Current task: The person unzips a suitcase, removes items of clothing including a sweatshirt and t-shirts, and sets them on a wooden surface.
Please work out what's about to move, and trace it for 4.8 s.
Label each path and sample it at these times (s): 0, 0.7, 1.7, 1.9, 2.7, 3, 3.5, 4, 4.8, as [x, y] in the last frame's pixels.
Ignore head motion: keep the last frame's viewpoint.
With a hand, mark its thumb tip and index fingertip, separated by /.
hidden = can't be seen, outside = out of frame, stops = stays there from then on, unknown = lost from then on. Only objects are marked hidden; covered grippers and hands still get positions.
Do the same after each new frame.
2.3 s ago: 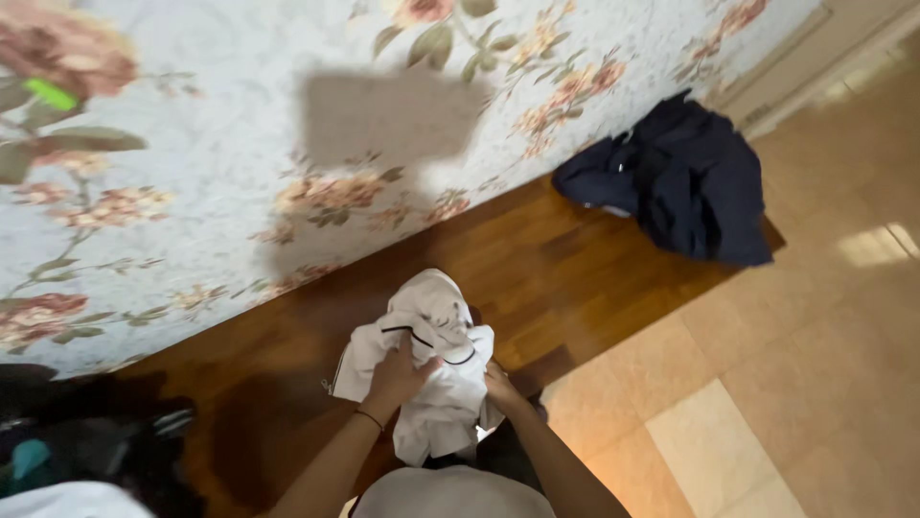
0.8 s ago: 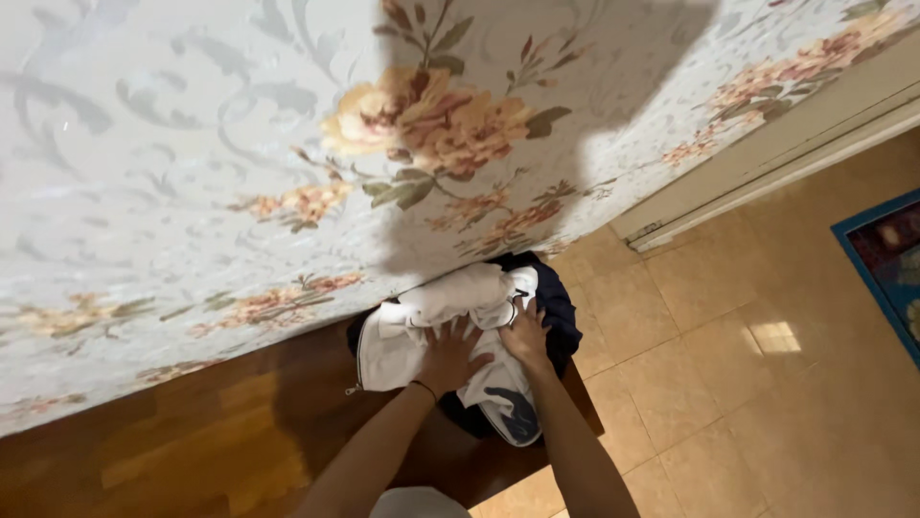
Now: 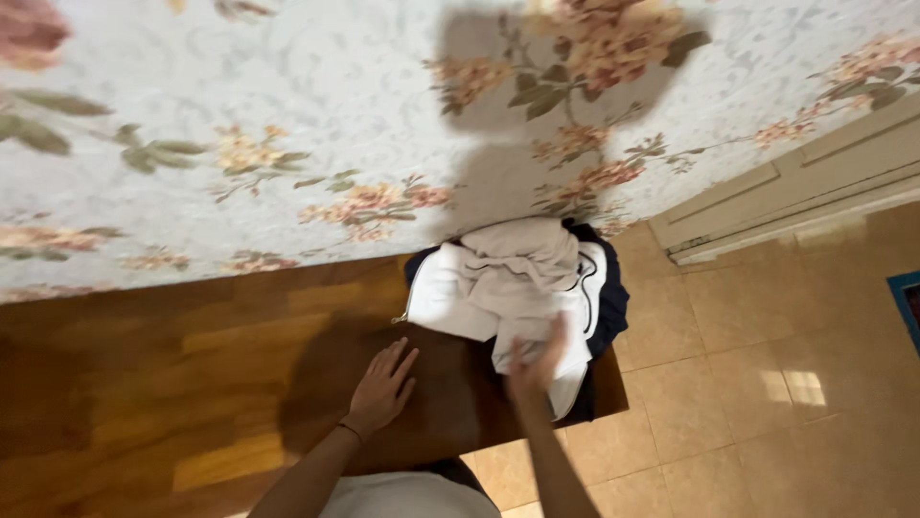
left hand: [413, 382]/[415, 349] [399, 426]/[398, 385] [322, 457]/[310, 421] [291, 456]/[278, 424] outside outside outside outside outside
right hand: [516, 340]/[560, 320] [392, 427]/[399, 383] [329, 455]/[316, 415] [303, 464]/[282, 428] outside outside outside outside outside

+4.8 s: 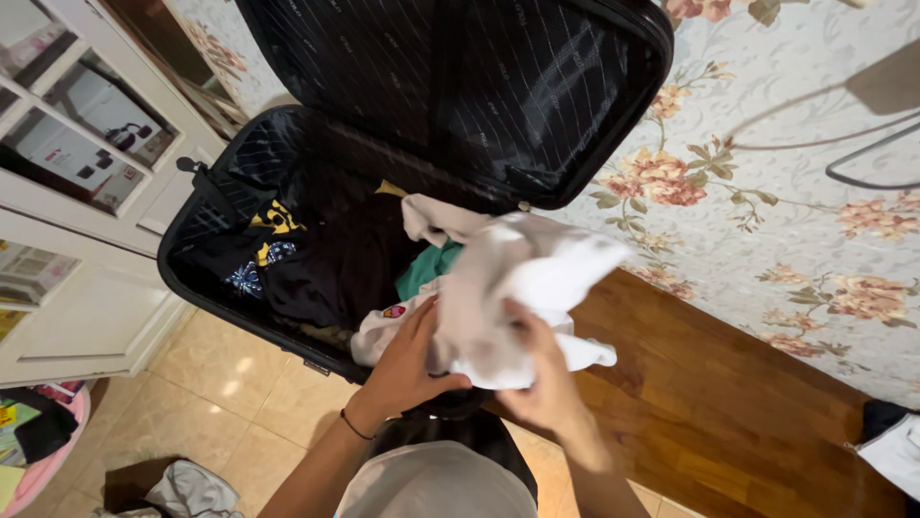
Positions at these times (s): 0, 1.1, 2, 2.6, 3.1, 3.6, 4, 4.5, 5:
white sweatshirt: [503, 295] [721, 325] [617, 308] [614, 309] [607, 311] [600, 319] [594, 363] [608, 355] [608, 355]
teal t-shirt: [428, 268] [428, 268] [463, 273] [413, 269] [422, 270] [420, 276] [428, 266] [443, 286] [443, 302]
left hand: [463, 372]/[438, 301] [453, 362]/[447, 301] [438, 306]/[455, 287] [436, 376]/[459, 303] [452, 340]/[468, 313] [457, 358]/[456, 316] [496, 347]/[499, 338] [440, 282]/[428, 244] [454, 328]/[456, 297]
right hand: [503, 381]/[511, 319] [723, 358]/[772, 361] [630, 325]/[657, 317] [625, 331]/[652, 323] [610, 336]/[634, 325] [602, 340]/[624, 321] [605, 355]/[648, 333] [545, 273]/[550, 253] [449, 228]/[446, 218]

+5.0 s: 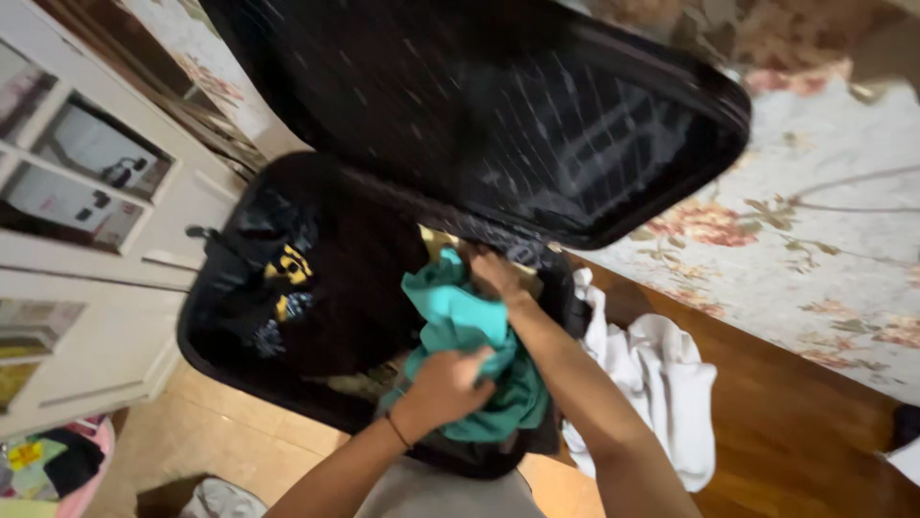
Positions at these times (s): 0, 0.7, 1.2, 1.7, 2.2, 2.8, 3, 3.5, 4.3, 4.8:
white sweatshirt: [654, 391] [654, 391] [654, 391] [615, 380] [662, 442] [672, 459] [691, 463] [763, 494] outside outside
teal t-shirt: [471, 345] [468, 350] [440, 351] [418, 325] [418, 325] [418, 325] [418, 325] [418, 325] hidden hidden
left hand: [489, 385]/[489, 350] [458, 410]/[460, 397] [484, 384]/[487, 348] [604, 422]/[609, 384] [649, 457]/[650, 394] [652, 460]/[657, 403] [652, 448]/[658, 422] [746, 484]/[732, 459] outside/[814, 475] outside/[842, 487]
right hand: [473, 262]/[468, 250] [480, 293]/[488, 282] [613, 336]/[618, 327] [617, 390]/[649, 378] [679, 437]/[676, 423] [709, 474]/[703, 463] [711, 494]/[717, 469] outside/[783, 500] outside outside

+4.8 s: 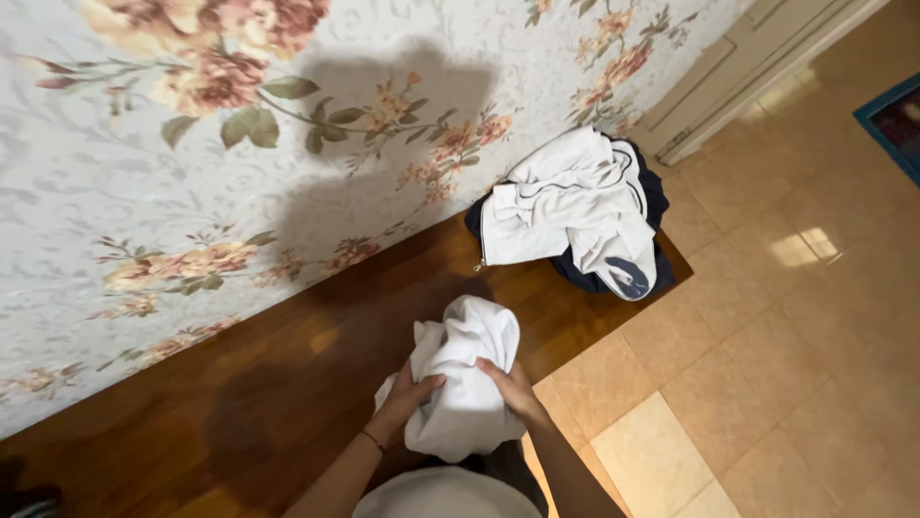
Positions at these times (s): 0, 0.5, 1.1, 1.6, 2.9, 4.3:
white sweatshirt: [460, 377] [506, 330] [503, 266] [506, 278] [577, 237] hidden
left hand: [444, 377]/[427, 347] [464, 342]/[462, 299] [496, 271]/[469, 233] [491, 271]/[468, 238] [457, 406]/[435, 377] outside
right hand: [481, 360]/[483, 353] [533, 291]/[532, 286] [490, 248]/[505, 211] [490, 252]/[512, 212] [480, 379]/[476, 342] outside

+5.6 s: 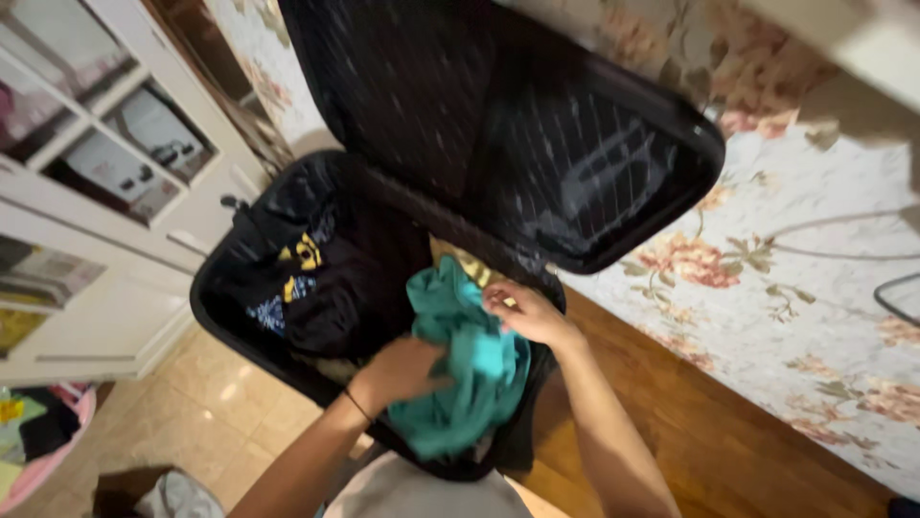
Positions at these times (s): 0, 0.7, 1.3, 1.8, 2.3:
pale yellow garment: [471, 268] [471, 268] [471, 268] [468, 259] [448, 262]
left hand: [452, 381]/[445, 352] [396, 301]/[383, 263] [378, 327]/[357, 274] [433, 264]/[442, 246] [420, 250]/[421, 218]
right hand: [489, 308]/[485, 295] [470, 277]/[476, 264] [432, 340]/[442, 301] [477, 275]/[474, 253] [460, 274]/[458, 271]

